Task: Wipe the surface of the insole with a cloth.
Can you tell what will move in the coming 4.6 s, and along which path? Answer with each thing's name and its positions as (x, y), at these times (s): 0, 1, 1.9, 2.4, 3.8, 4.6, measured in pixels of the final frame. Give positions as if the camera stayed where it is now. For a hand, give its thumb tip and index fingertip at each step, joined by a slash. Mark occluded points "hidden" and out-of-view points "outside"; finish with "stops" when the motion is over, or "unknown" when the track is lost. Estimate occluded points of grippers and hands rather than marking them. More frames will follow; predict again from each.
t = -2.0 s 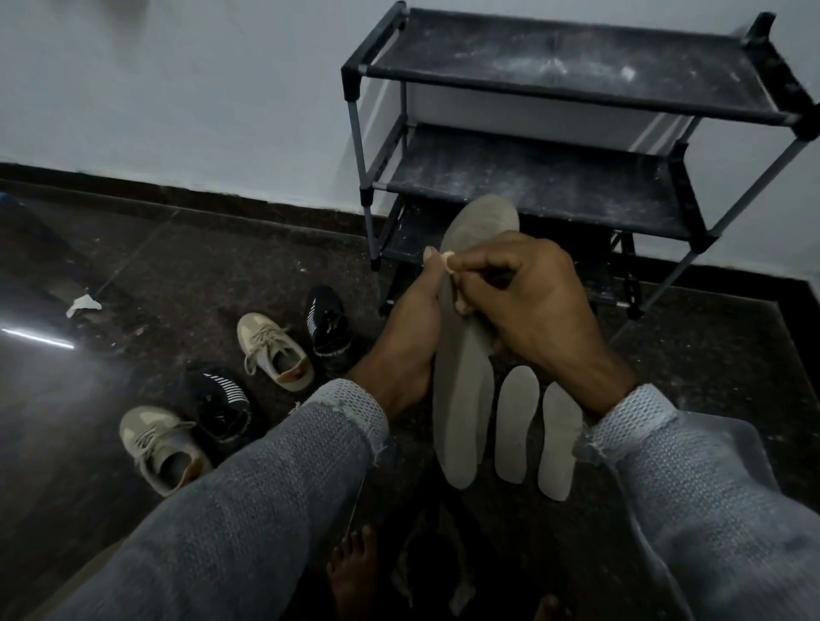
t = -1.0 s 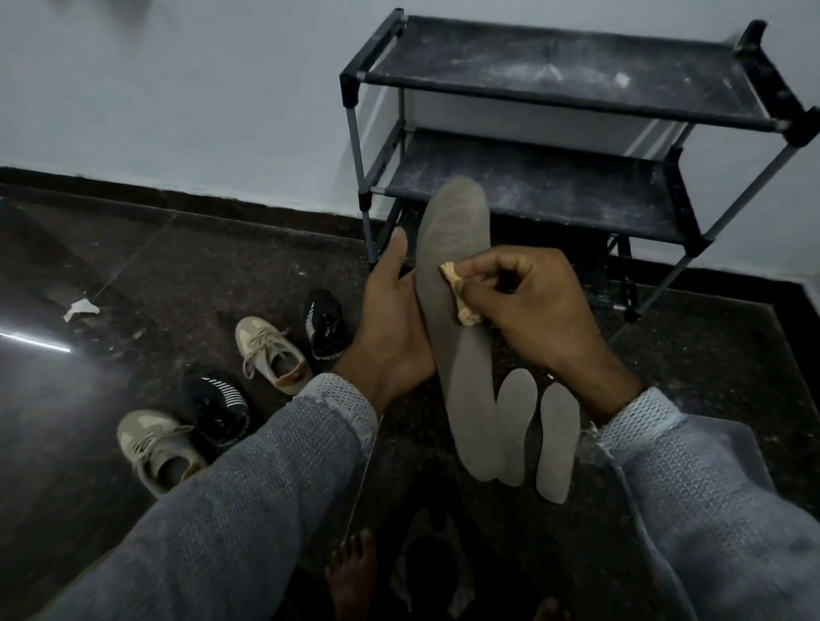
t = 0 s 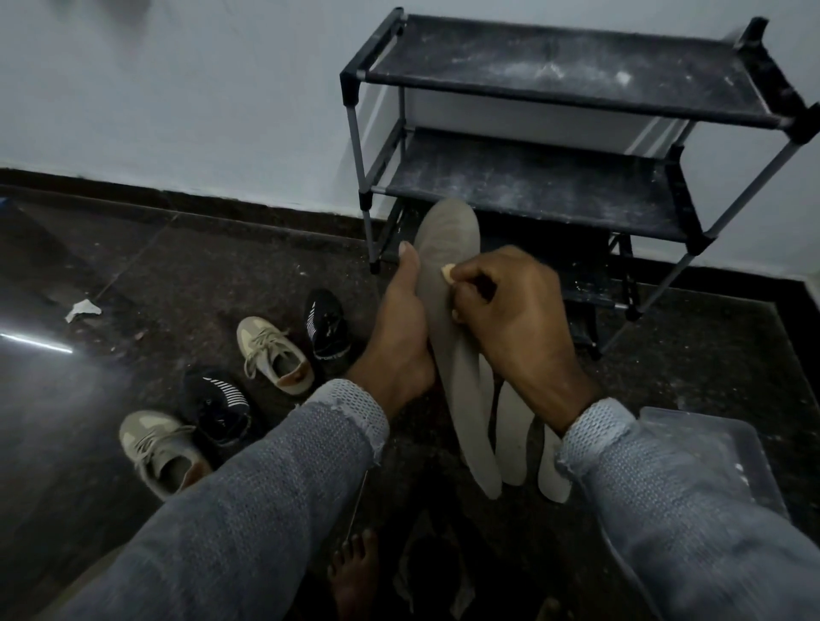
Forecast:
grey-beige insole: (456, 348) (467, 360) (466, 368) (458, 376) (458, 369) (455, 363)
small pale orange cloth: (450, 279) (477, 263) (469, 268) (448, 275) (468, 268) (486, 259)
left hand: (407, 243)/(479, 271) (429, 250)/(492, 269) (433, 256)/(497, 272) (427, 255)/(492, 277) (434, 253)/(490, 279) (432, 246)/(490, 269)
right hand: (461, 283)/(448, 274) (485, 259)/(476, 256) (474, 258)/(465, 259) (458, 267)/(447, 264) (475, 257)/(466, 253) (491, 246)/(484, 242)

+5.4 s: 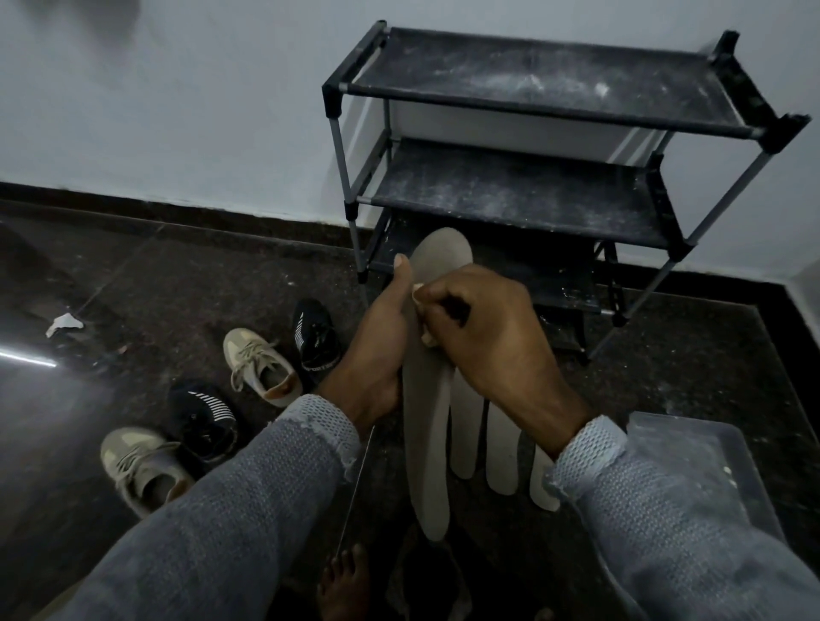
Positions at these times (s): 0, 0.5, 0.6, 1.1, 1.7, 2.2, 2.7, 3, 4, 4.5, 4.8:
grey-beige insole: (427, 382) (432, 388) (426, 385) (428, 386) (427, 390) (438, 386) (440, 385) (437, 383) (433, 375) (437, 384) (445, 389)
small pale orange cloth: (423, 314) (428, 312) (418, 318) (422, 317) (425, 314) (492, 257) (487, 262) (446, 301) (433, 298) (455, 267) (488, 252)
left hand: (406, 259)/(469, 295) (408, 262)/(473, 298) (400, 261)/(465, 304) (406, 262)/(465, 308) (407, 262)/(467, 311) (438, 266)/(491, 291) (429, 265)/(477, 287) (416, 269)/(472, 291) (402, 262)/(462, 294) (428, 269)/(478, 287) (434, 267)/(483, 287)
right hand: (429, 301)/(418, 299) (434, 294)/(423, 286) (421, 298)/(412, 291) (425, 300)/(416, 296) (428, 294)/(417, 288) (502, 245)/(490, 241) (494, 252)/(485, 246) (450, 287)/(439, 285) (438, 294)/(429, 294) (467, 256)/(455, 247) (499, 242)/(489, 236)

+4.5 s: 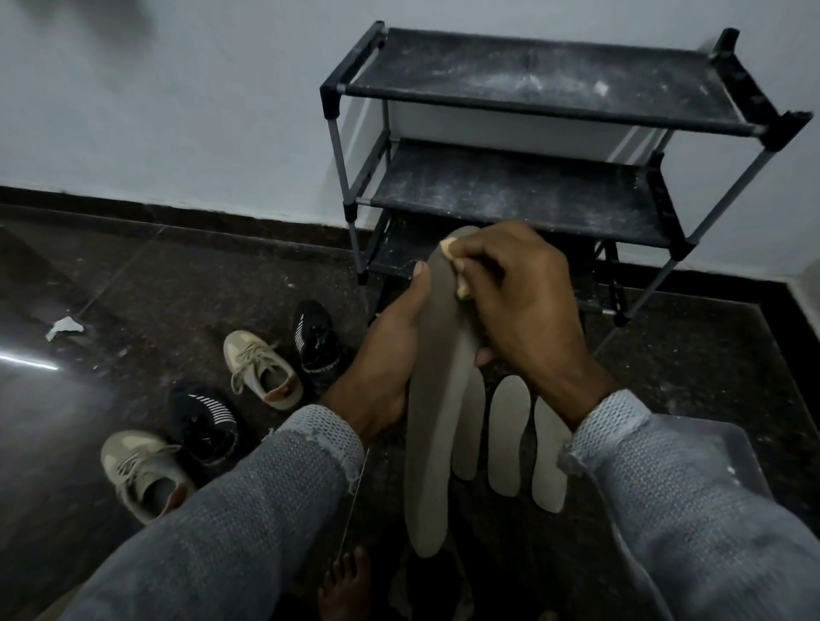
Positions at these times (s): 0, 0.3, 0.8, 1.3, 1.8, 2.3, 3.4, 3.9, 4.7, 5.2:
grey-beige insole: (437, 387) (445, 392) (421, 382) (441, 389) (419, 384) (404, 361) (432, 320) (432, 320) (423, 369) (420, 403)
small pale orange cloth: (455, 268) (488, 253) (408, 322) (478, 262) (414, 320) (405, 346) (455, 319) (454, 327) (442, 375) (437, 418)
left hand: (427, 270)/(478, 288) (433, 268)/(483, 288) (387, 259)/(454, 299) (418, 263)/(471, 279) (384, 256)/(461, 282) (356, 242)/(440, 251) (407, 299)/(417, 298) (409, 302)/(419, 301) (405, 367)/(410, 369) (403, 409)/(406, 406)
right hand: (466, 257)/(454, 248) (499, 243)/(489, 236) (407, 304)/(398, 299) (487, 252)/(479, 242) (415, 308)/(407, 302) (401, 337)/(395, 324) (458, 315)/(460, 312) (455, 324)/(456, 320) (442, 373)/(443, 372) (435, 415)/(437, 412)

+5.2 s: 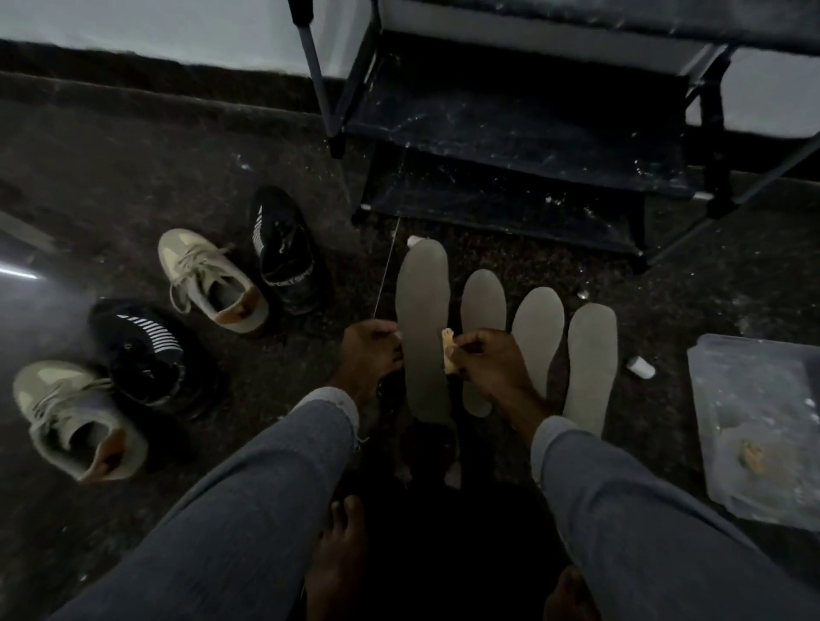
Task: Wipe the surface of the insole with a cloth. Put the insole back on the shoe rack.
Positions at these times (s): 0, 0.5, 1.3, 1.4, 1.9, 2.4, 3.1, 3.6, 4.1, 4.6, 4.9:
light beige insole: (538, 341) (538, 341) (538, 341) (538, 341) (538, 341) (538, 341) (538, 341) (538, 341) (538, 341) (550, 353) (547, 350)
small pale orange cloth: (448, 351) (439, 349) (467, 310) (487, 301) (785, 348) outside (752, 479) stops
left hand: (400, 338)/(404, 336) (396, 341)/(400, 333) (437, 315)/(424, 321) (457, 307)/(447, 311) (695, 346)/(674, 301) (776, 457)/(768, 394) (675, 460)/(668, 412) (560, 428)/(551, 402) (529, 410)/(501, 385) (528, 399)/(525, 392) (529, 391)/(518, 377)
right hand: (444, 345)/(448, 342) (439, 344)/(439, 343) (467, 307)/(465, 308) (485, 301)/(488, 298) (781, 353)/(809, 358) outside (769, 469)/(765, 472) (653, 431)/(646, 439) (585, 417)/(605, 430) (585, 421)/(595, 422) (589, 408)/(593, 416)

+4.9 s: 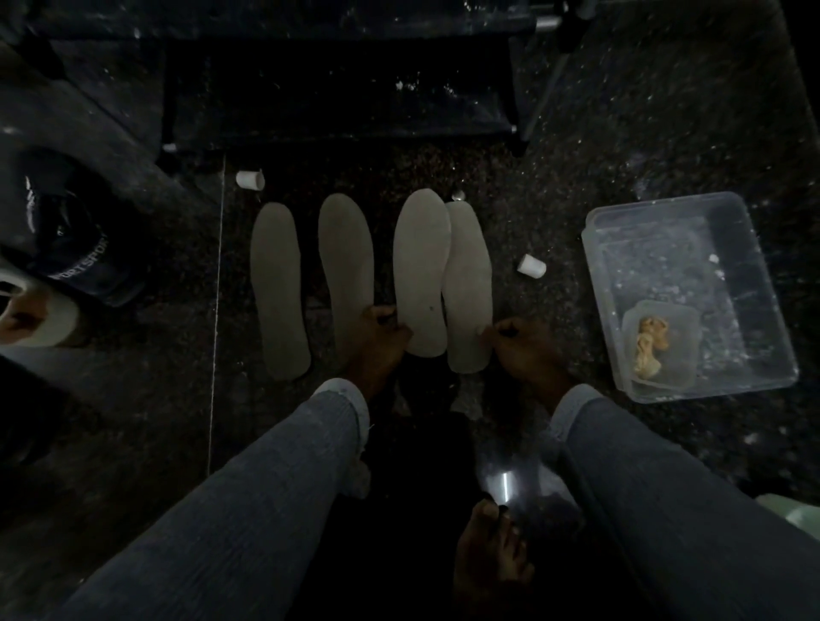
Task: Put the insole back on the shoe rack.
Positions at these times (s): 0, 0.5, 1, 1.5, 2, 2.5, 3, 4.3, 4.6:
light beige insole: (422, 273) (397, 265) (351, 81) outside outside outside outside outside outside
light beige insole: (469, 286) (488, 275) (519, 88) outside outside outside outside outside outside
left hand: (409, 325)/(398, 312) (371, 307)/(377, 280) (298, 118)/(278, 49) unknown
right hand: (482, 326)/(487, 333) (516, 306)/(502, 298) (572, 80)/(563, 44) unknown

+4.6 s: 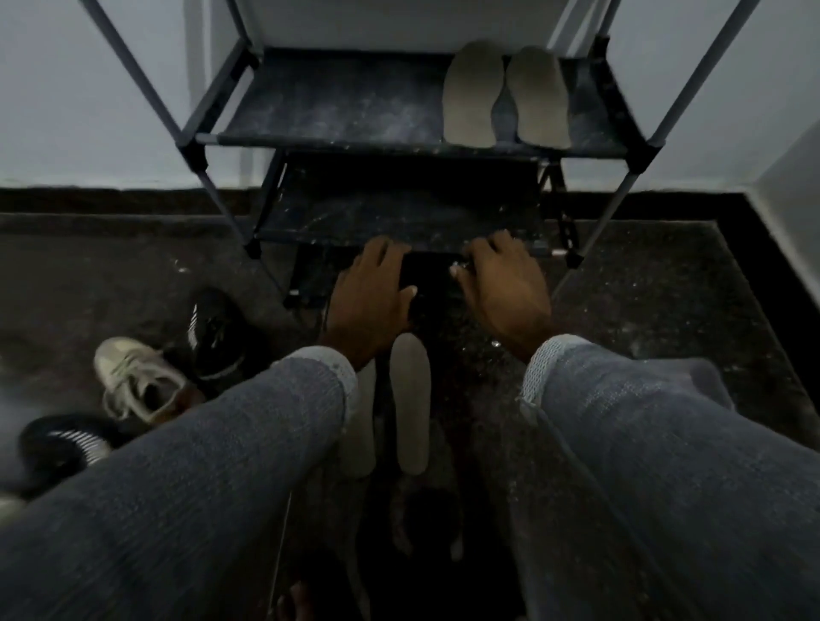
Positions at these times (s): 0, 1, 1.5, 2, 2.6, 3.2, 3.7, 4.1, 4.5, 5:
grey-beige insole: (361, 416) (361, 416) (337, 386) (296, 334) (286, 133) (301, 116) (305, 95) (309, 86) (312, 85) (294, 78)
grey-beige insole: (411, 403) (411, 403) (391, 395) (388, 329) (389, 131) (368, 115) (372, 96) (383, 84) (378, 83) (361, 75)
left hand: (412, 289)/(403, 248) (346, 459)/(331, 453) unknown
right hand: (457, 267)/(470, 254) (411, 456)/(430, 471) (403, 450)/(411, 450) (399, 402)/(409, 406) (402, 204)/(413, 212) (388, 168)/(405, 156) (379, 163)/(383, 167) (383, 148)/(393, 153) (392, 149)/(392, 147) (369, 147)/(382, 132)

